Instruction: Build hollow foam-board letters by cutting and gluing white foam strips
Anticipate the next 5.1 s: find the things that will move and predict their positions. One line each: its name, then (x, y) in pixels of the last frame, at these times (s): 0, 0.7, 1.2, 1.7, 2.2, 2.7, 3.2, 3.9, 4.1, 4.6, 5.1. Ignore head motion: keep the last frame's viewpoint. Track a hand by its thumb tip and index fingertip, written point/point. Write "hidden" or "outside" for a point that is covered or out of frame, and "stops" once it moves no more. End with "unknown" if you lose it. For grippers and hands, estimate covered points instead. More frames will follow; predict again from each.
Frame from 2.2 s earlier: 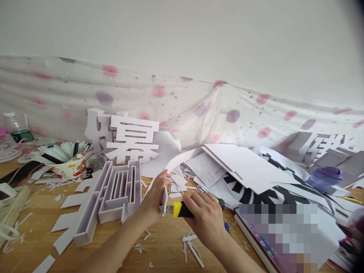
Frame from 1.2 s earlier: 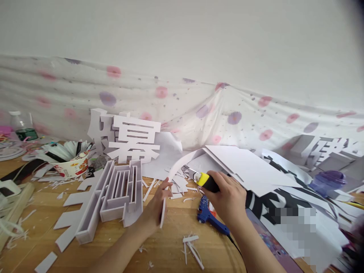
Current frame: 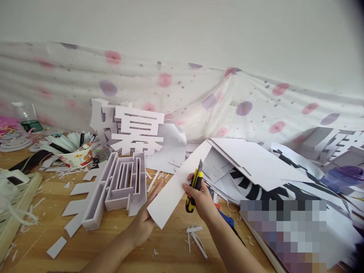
yellow and black utility knife: (195, 189) (191, 205) (188, 213) (185, 219) (185, 223) (192, 217) (177, 217) (175, 218) (174, 219) (180, 225) (187, 233)
long white foam strip: (181, 182) (185, 193) (176, 186) (173, 184) (174, 185) (186, 188) (187, 185) stops
left hand: (163, 207)/(164, 183) (164, 234)/(166, 218) (141, 200)/(146, 201) (138, 203)/(141, 203) (141, 206)/(144, 205) (165, 226)/(167, 210) (166, 238)/(171, 229) stops
right hand: (184, 183)/(189, 180) (185, 211)/(184, 202) (183, 220)/(180, 213) (183, 225)/(178, 214) (184, 229)/(176, 216) (188, 218)/(184, 213) (183, 223)/(172, 206) (188, 226)/(169, 208) (187, 228)/(167, 213) (193, 235)/(172, 214) (203, 245)/(179, 221)

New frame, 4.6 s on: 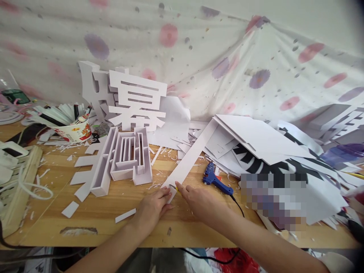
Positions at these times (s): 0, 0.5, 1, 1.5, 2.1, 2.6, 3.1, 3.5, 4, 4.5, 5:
yellow and black utility knife: (183, 193) (189, 198) (190, 193) (179, 188) (178, 189) (177, 188) (184, 193) (191, 200) (203, 192) (209, 194) (209, 194)
long white foam strip: (191, 157) (191, 157) (192, 157) (190, 156) (190, 157) (189, 158) (190, 157) (192, 157) (196, 156) (205, 147) (197, 133)
left hand: (170, 203)/(175, 195) (171, 204)/(175, 195) (170, 203)/(174, 195) (170, 203)/(174, 195) (170, 203)/(175, 196) (170, 202)/(175, 196) (171, 203)/(174, 194) (171, 203)/(174, 195) (170, 197)/(172, 189) (167, 182)/(165, 184) (167, 169)/(156, 152)
right hand: (195, 200)/(176, 184) (203, 208)/(182, 189) (198, 200)/(183, 183) (185, 195)/(174, 180) (187, 197)/(174, 181) (187, 197)/(172, 183) (196, 203)/(178, 186) (204, 207)/(184, 191) (203, 197)/(194, 182) (188, 165)/(182, 167) (182, 149)/(178, 147)

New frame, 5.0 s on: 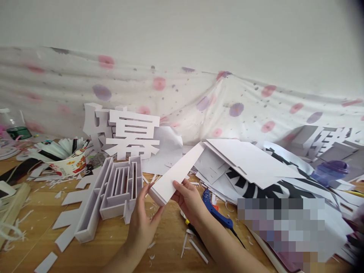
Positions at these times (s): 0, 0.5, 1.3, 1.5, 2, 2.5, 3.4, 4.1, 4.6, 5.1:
yellow and black utility knife: (192, 228) (192, 228) (192, 228) (192, 228) (192, 228) (192, 228) (192, 228) (196, 228) (185, 210) (170, 214)
long white foam strip: (180, 170) (179, 168) (169, 145) (228, 124) (224, 154) stops
small white foam rectangle: hidden hidden hidden (139, 192) (147, 191) (146, 193) (135, 210) (152, 202) (162, 202) (161, 203)
left hand: (160, 202)/(149, 184) (148, 203)/(152, 180) (148, 183)/(151, 179) (148, 193)/(146, 176) (150, 196)/(148, 178) (152, 197)/(147, 184) (132, 204)/(135, 200) (154, 189)/(153, 193) (165, 187)/(163, 197) (162, 186)/(158, 199)
right hand: (173, 181)/(171, 177) (172, 176)/(176, 174) (149, 183)/(154, 178) (165, 181)/(169, 176) (201, 165)/(207, 167) (196, 170)/(201, 180) (144, 211)/(142, 202) (194, 233)/(194, 220) (186, 220)/(180, 208) (170, 225)/(165, 215)

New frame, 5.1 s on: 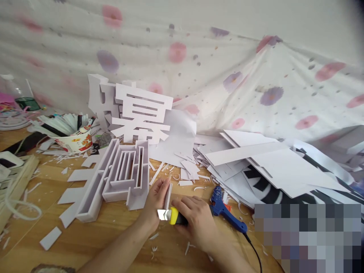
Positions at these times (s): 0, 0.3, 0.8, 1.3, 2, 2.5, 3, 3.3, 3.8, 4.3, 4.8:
yellow and black utility knife: (180, 217) (181, 217) (183, 219) (185, 219) (187, 218) (192, 210) (188, 222) (190, 216) stops
small white foam rectangle: (168, 197) (168, 198) (169, 199) (170, 200) (170, 201) (173, 206) (171, 205) (173, 206) (173, 207) (174, 208) (173, 210)
left hand: (170, 178)/(165, 192) (171, 180)/(166, 192) (172, 180)/(167, 192) (170, 182)/(170, 189) (171, 183)/(169, 191) (173, 185)/(169, 198) (173, 185)/(168, 197) (173, 186)/(169, 199) (174, 188)/(173, 196) (175, 189)/(172, 201) (176, 190)/(173, 201)
right hand: (175, 220)/(172, 209) (177, 219)/(173, 208) (179, 219)/(174, 210) (178, 219)/(178, 214) (183, 217)/(179, 213) (187, 210)/(182, 205) (186, 222)/(182, 220) (188, 217)/(183, 214) stops

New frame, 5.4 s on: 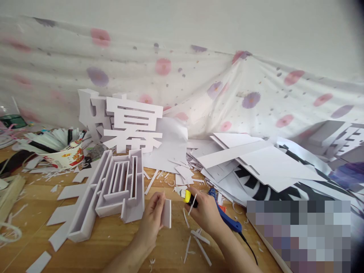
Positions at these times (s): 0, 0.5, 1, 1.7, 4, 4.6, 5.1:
yellow and black utility knife: (193, 200) (194, 199) (194, 210) (180, 229) (184, 222) (191, 209) (183, 226)
small white foam rectangle: (167, 213) (173, 202) (169, 206) (164, 209) (165, 212) (168, 218) (166, 213)
left hand: (166, 195)/(164, 203) (165, 193)/(168, 199) (170, 195)/(170, 194) (163, 190)/(164, 203) (164, 195)/(164, 203) (167, 198)/(168, 208) (165, 195)/(165, 201)
right hand: (192, 203)/(186, 197) (183, 201)/(183, 199) (191, 212)/(182, 204) (179, 230)/(176, 229) (183, 222)/(180, 222) (190, 211)/(185, 209) (183, 226)/(180, 225)

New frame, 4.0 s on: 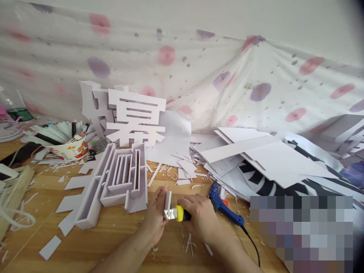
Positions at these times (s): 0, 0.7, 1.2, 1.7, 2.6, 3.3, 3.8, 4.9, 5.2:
yellow and black utility knife: (186, 214) (193, 202) (185, 217) (191, 208) (188, 208) (194, 194) (181, 203) (194, 219) (194, 219)
small white foam rectangle: (168, 204) (170, 210) (168, 205) (168, 206) (169, 207) (170, 210) (165, 195) (136, 210) (135, 210)
right hand: (185, 214)/(182, 214) (192, 204)/(187, 202) (185, 217)/(182, 217) (191, 211)/(186, 208) (188, 209)/(184, 207) (193, 196)/(188, 188) (178, 203)/(177, 191) (147, 204)/(147, 206) (143, 206)/(143, 205)

